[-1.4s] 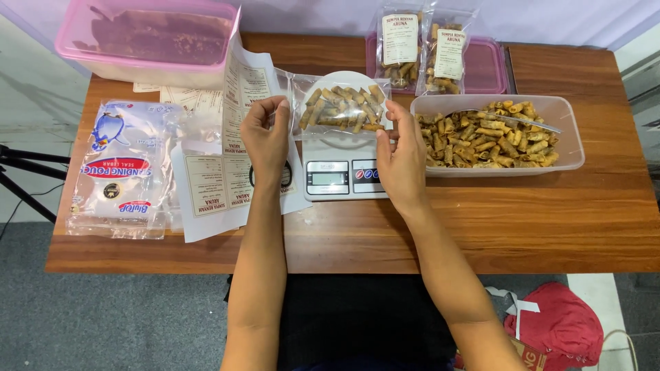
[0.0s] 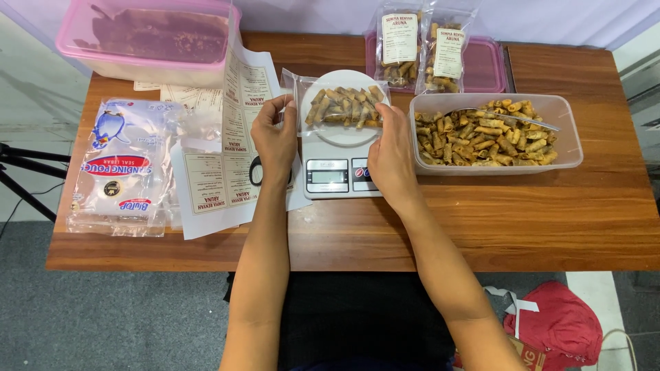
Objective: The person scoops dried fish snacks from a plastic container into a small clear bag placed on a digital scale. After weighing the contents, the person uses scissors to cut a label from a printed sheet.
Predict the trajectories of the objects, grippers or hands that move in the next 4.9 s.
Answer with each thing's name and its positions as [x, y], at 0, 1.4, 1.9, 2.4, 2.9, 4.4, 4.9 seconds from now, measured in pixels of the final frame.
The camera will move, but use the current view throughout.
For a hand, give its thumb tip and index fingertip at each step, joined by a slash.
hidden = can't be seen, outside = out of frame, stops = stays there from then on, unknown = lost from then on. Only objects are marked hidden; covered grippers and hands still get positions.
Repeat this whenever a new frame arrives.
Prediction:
clear unlabeled bag of snacks: [339, 107] [320, 119] stops
black-handled scissors: [257, 165] [257, 165] [257, 165] [257, 165] [265, 153] [272, 129] [297, 122]
printed label sheet: [233, 147] [233, 147] [233, 147] [233, 147] [233, 147] [233, 147] [250, 133]
left hand: [291, 105]/[291, 99] [301, 100]/[285, 82] [321, 108]/[309, 88] [349, 130]/[348, 108] [254, 166]/[258, 153] [248, 158]/[242, 152] [230, 112]/[219, 110]
right hand: [383, 140]/[376, 104] [377, 126]/[374, 104] [368, 128]/[366, 110] [357, 138]/[354, 128] [288, 174]/[282, 164] [265, 163]/[274, 151] [285, 153]/[296, 146]

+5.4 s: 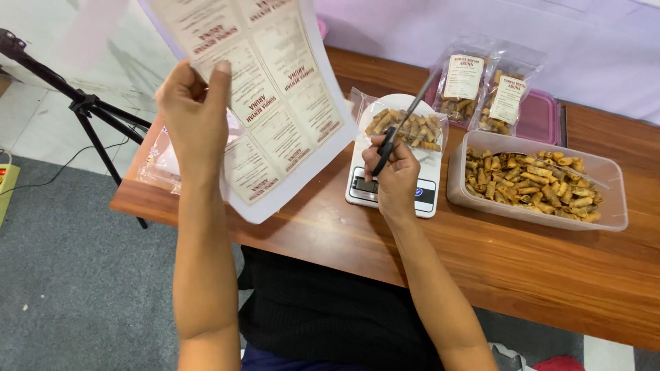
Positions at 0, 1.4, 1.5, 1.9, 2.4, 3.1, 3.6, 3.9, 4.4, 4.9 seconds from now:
black-handled scissors: [400, 126] [490, 122] [498, 119] [522, 104] [559, 87] [545, 92] [524, 99] [518, 106] [473, 158] [445, 161]
printed label sheet: [253, 88] [335, 88] [347, 83] [373, 82] [376, 94] [396, 132] [389, 137] [384, 139] [369, 124] [370, 121]
left hand: [221, 64]/[200, 101] [321, 148]/[332, 140] [336, 154]/[364, 151] [340, 65]/[299, 5] [357, 60]/[344, 71] [371, 102]/[365, 119] [371, 111]/[366, 118] [357, 112]/[352, 123] [337, 97]/[338, 113] [332, 96]/[334, 111]
right hand: [365, 150]/[373, 143] [414, 120]/[442, 119] [419, 112]/[449, 110] [445, 113]/[462, 86] [470, 99]/[489, 78] [470, 116]/[487, 110] [459, 125]/[476, 116] [456, 130]/[473, 123] [455, 188]/[450, 196] [426, 184]/[422, 200]

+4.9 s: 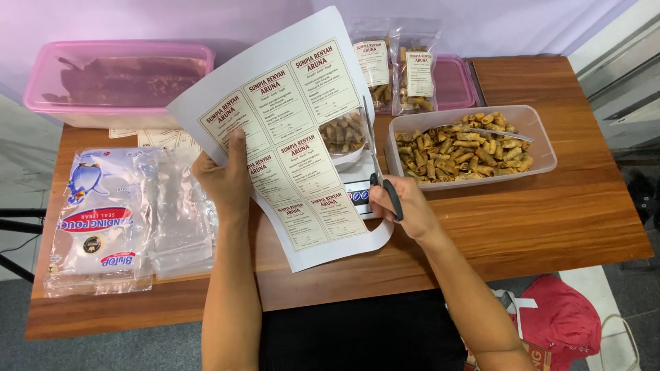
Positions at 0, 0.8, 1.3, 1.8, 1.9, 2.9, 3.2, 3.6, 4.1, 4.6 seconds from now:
black-handled scissors: [376, 165] [376, 142] [379, 142] [379, 142] [378, 142] [386, 140] stops
printed label sheet: [289, 146] [303, 149] [306, 150] [307, 150] [307, 150] [313, 150] stops
left hand: [238, 132]/[248, 147] [253, 140]/[260, 152] [257, 140]/[263, 143] [258, 145]/[263, 148] [259, 144]/[264, 148] [266, 145]/[270, 166] [268, 146]/[271, 169] [267, 149]/[271, 166] stops
right hand: [368, 187]/[370, 204] [367, 160]/[358, 173] [371, 161]/[360, 174] [369, 161]/[358, 174] [368, 161]/[358, 174] [373, 158]/[352, 179] [380, 161]/[354, 174] stops

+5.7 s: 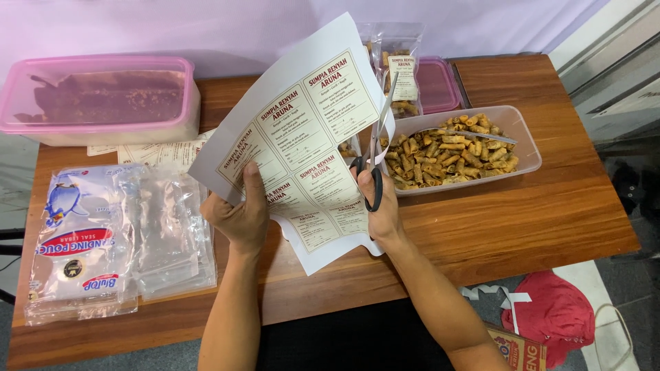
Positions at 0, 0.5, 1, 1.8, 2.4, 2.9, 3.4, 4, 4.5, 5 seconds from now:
black-handled scissors: [372, 147] [368, 149] [362, 151] [359, 157] stops
printed label sheet: [301, 162] [288, 161] [274, 163] [269, 169] stops
left hand: [249, 166]/[254, 174] [235, 163]/[240, 173] [218, 160]/[223, 171] [216, 155]/[219, 159] [215, 153]/[222, 159] stops
right hand: [363, 170]/[347, 185] [364, 170]/[357, 188] [359, 178]/[357, 196] [355, 185]/[356, 200] stops

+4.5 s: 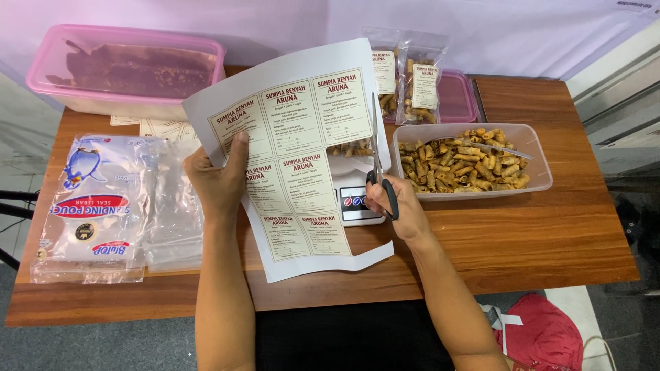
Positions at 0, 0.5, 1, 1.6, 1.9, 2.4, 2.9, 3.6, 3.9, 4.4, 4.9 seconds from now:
left hand: [244, 132]/[250, 138] [243, 131]/[250, 138] [243, 131]/[250, 138] [244, 131]/[249, 140] [245, 131]/[250, 140] [250, 121]/[254, 129] [253, 118]/[256, 133] [246, 123]/[250, 138] stops

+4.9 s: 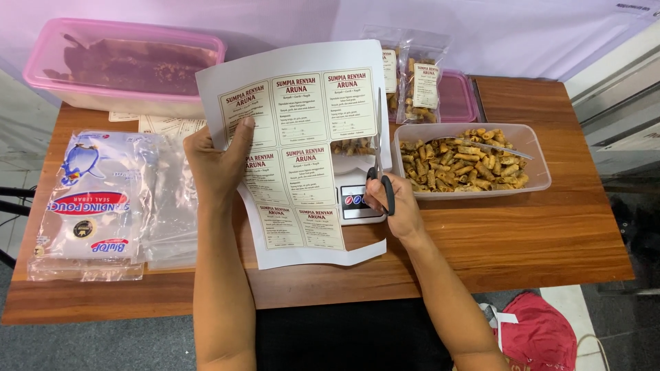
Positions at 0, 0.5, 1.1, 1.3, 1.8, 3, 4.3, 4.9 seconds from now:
left hand: [248, 120]/[251, 138] [252, 119]/[255, 135] [251, 123]/[255, 136] [253, 119]/[256, 134] [250, 123]/[253, 140] [258, 122]/[257, 147] stops

